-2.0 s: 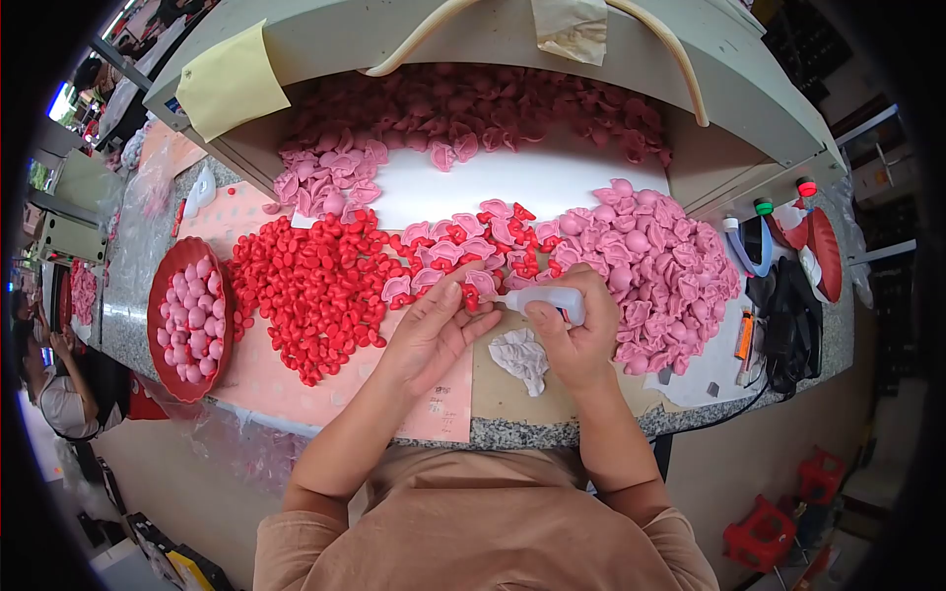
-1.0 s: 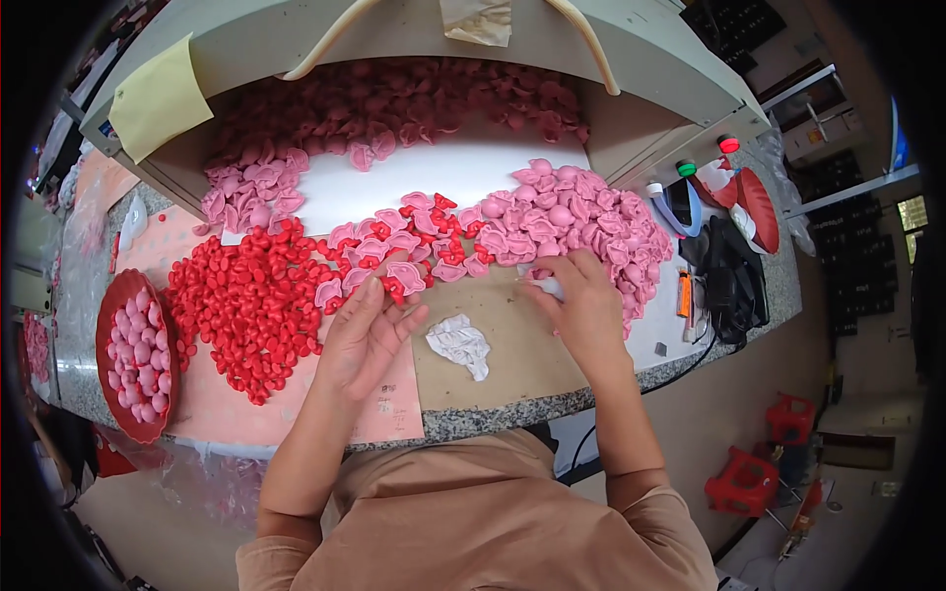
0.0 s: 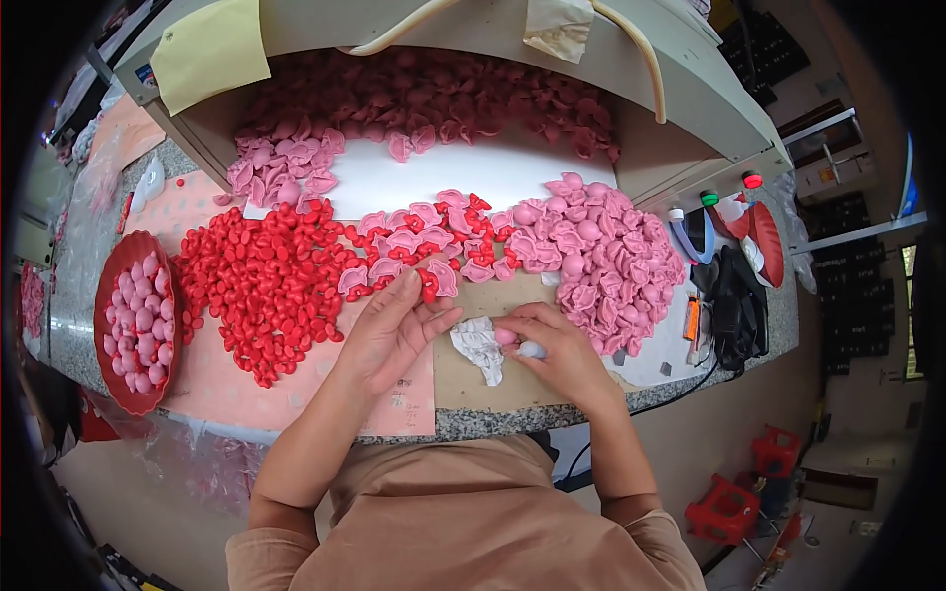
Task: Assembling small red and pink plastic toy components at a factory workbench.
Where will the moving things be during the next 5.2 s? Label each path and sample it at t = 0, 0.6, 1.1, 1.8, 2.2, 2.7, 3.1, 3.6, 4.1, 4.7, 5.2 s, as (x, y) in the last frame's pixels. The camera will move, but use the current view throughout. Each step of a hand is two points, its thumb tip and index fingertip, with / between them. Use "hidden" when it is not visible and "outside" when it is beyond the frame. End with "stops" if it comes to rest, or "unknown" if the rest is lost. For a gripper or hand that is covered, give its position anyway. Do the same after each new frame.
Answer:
small translucent glue bottle: (531, 349) (545, 331) (524, 334) (525, 331) (524, 323) (521, 330) (521, 331) (524, 317) (514, 320) (513, 327) (511, 336)
pink toy half with red feet: (436, 279) (467, 308) (463, 315) (471, 325) (474, 315) (473, 320) (474, 322) (471, 315) (463, 320) (458, 313) (456, 323)
pink plastic half shell: (506, 335) (496, 309) (477, 310) (483, 322) (485, 313) (484, 319) (485, 321) (479, 309) (470, 313) (465, 307) (465, 316)
left hand: (410, 277)/(435, 260) (440, 299)/(469, 289) (447, 305)/(472, 291) (459, 325)/(468, 317) (478, 333)/(475, 305) (472, 341)/(472, 307) (471, 341)/(473, 307) (453, 312)/(463, 298) (450, 320)/(453, 310) (443, 319)/(446, 303) (441, 327)/(447, 309)
right hand: (514, 355)/(507, 323) (500, 333)/(502, 297) (486, 334)/(485, 297) (488, 339)/(482, 311) (487, 324)/(478, 303) (488, 333)/(476, 311) (487, 334)/(476, 311) (485, 323)/(473, 298) (476, 326)/(465, 302) (474, 325)/(472, 304) (473, 337)/(470, 309)

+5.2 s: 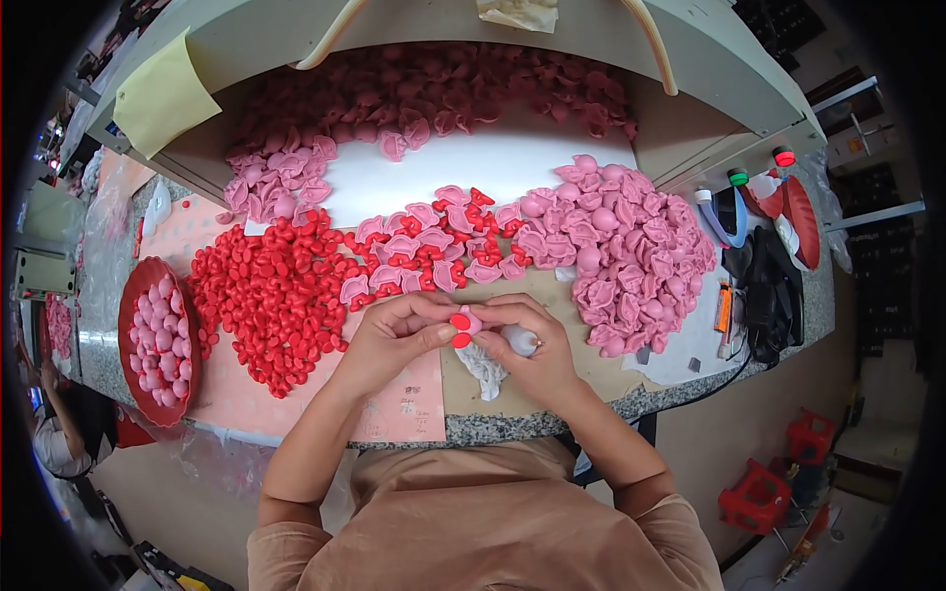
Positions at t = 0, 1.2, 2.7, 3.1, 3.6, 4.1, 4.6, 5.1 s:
small translucent glue bottle: (520, 340) (516, 337) (508, 337) (526, 305) (523, 314) (503, 322) stops
pink toy half with red feet: (461, 328) (457, 326) (450, 328) (463, 300) (463, 305) (445, 312) stops
pink plastic half shell: (470, 321) (466, 320) (458, 321) (466, 290) (469, 297) (453, 304) stops
left hand: (446, 333)/(452, 313) (443, 330)/(445, 315) (438, 329)/(442, 319) (448, 307)/(452, 293) (451, 312)/(455, 297) (434, 317)/(440, 302) stops
right hand: (480, 341)/(475, 313) (475, 338)/(473, 314) (472, 338)/(468, 315) (480, 308)/(479, 287) (479, 316)/(478, 297) (465, 324)/(464, 300) unknown

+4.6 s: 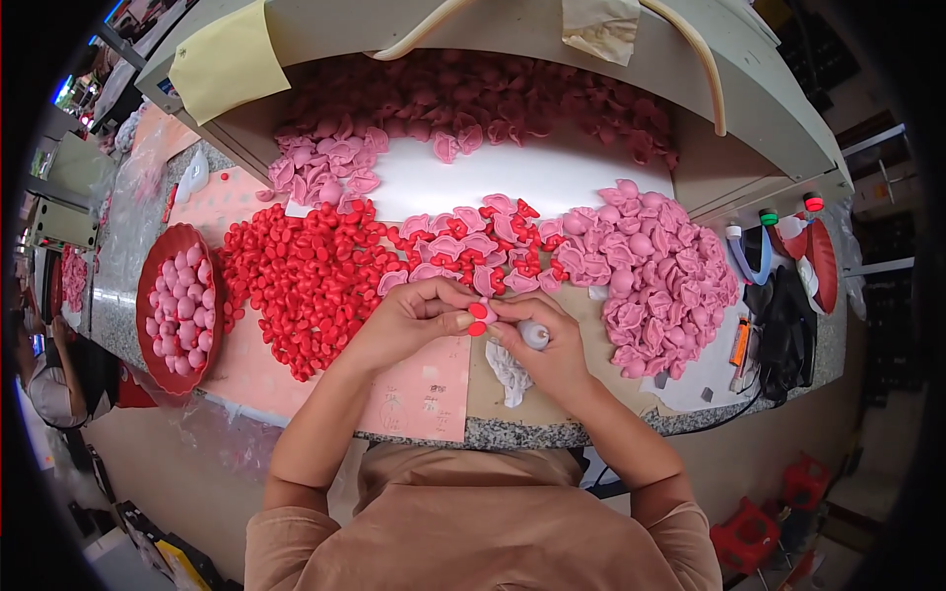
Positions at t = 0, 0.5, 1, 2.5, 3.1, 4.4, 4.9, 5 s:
small translucent glue bottle: (535, 333) (535, 333) (557, 329) (539, 325) (540, 341) (552, 302) (525, 305) (529, 289)
pink toy half with red feet: (477, 316) (479, 316) (503, 312) (481, 303) (492, 320) (491, 294) (473, 278) (467, 275)
pink plastic half shell: (486, 312) (488, 311) (510, 305) (494, 303) (500, 318) (493, 285) (467, 274) (460, 271)
left hand: (465, 317)/(472, 304) (467, 317)/(474, 304) (489, 316)/(491, 305) (480, 321)/(482, 289) (480, 336)/(483, 308) (483, 318)/(478, 270) (450, 289)/(462, 254) (442, 282)/(456, 249)

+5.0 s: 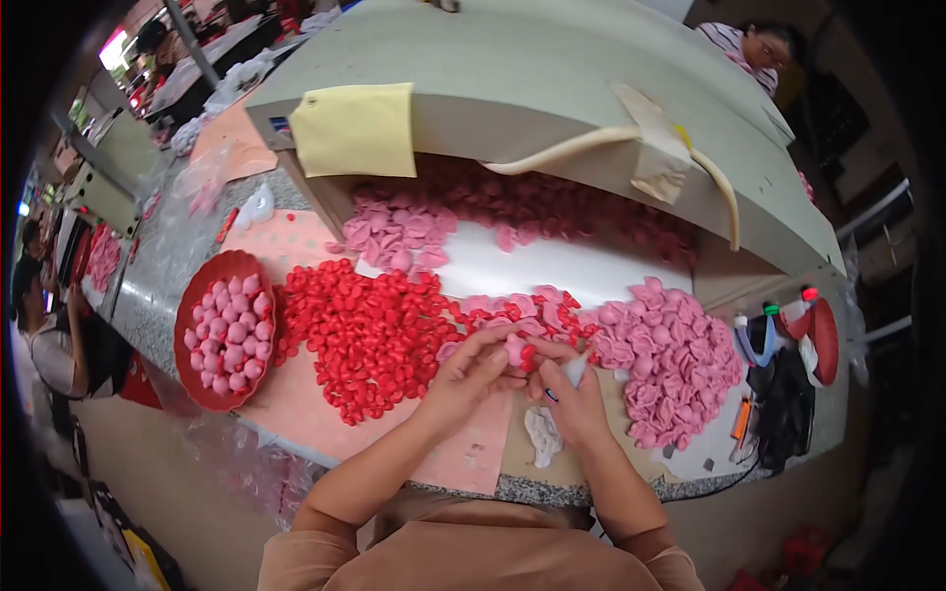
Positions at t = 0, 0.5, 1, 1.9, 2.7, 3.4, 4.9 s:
pink toy half with red feet: (523, 355) (522, 368) (520, 366) (528, 371) (525, 377) (524, 377) (539, 373)
pink plastic half shell: (517, 350) (522, 359) (525, 358) (529, 365) (526, 370) (526, 371) (540, 365)
left hand: (504, 358)/(517, 331) (508, 362)/(520, 333) (507, 366)/(519, 351) (510, 371)/(520, 346) (514, 379)/(521, 356) (511, 376)/(518, 356) (530, 370)/(536, 355)

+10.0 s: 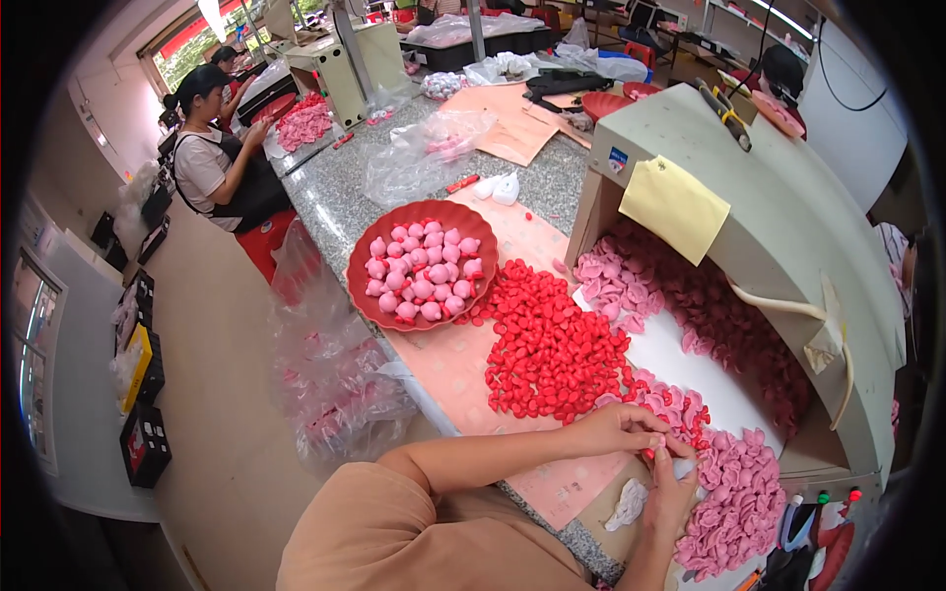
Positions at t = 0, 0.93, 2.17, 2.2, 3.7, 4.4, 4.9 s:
small translucent glue bottle: (683, 467) (674, 472) (700, 484) (700, 485) (682, 538) (678, 518) (693, 465)
pink toy half with red feet: (653, 448) (390, 261) hidden hidden hidden hidden hidden
pink plastic half shell: (658, 440) (390, 256) hidden hidden hidden hidden hidden
crumpled white tissue: (628, 504) (628, 504) (628, 504) (628, 504) (627, 481) (612, 497) (612, 497)
left hand: (652, 444)/(664, 432) (408, 266)/(407, 251) (296, 217)/(290, 209) (281, 213)/(264, 204) (606, 511)/(625, 505) (606, 421)/(632, 393) (658, 463)/(695, 409)
right hand: (659, 452)/(667, 440) (658, 455)/(661, 441) (693, 464)/(694, 453) (693, 464)/(695, 453) (683, 533)/(688, 509) (673, 512)/(681, 487) (677, 445)/(673, 452)

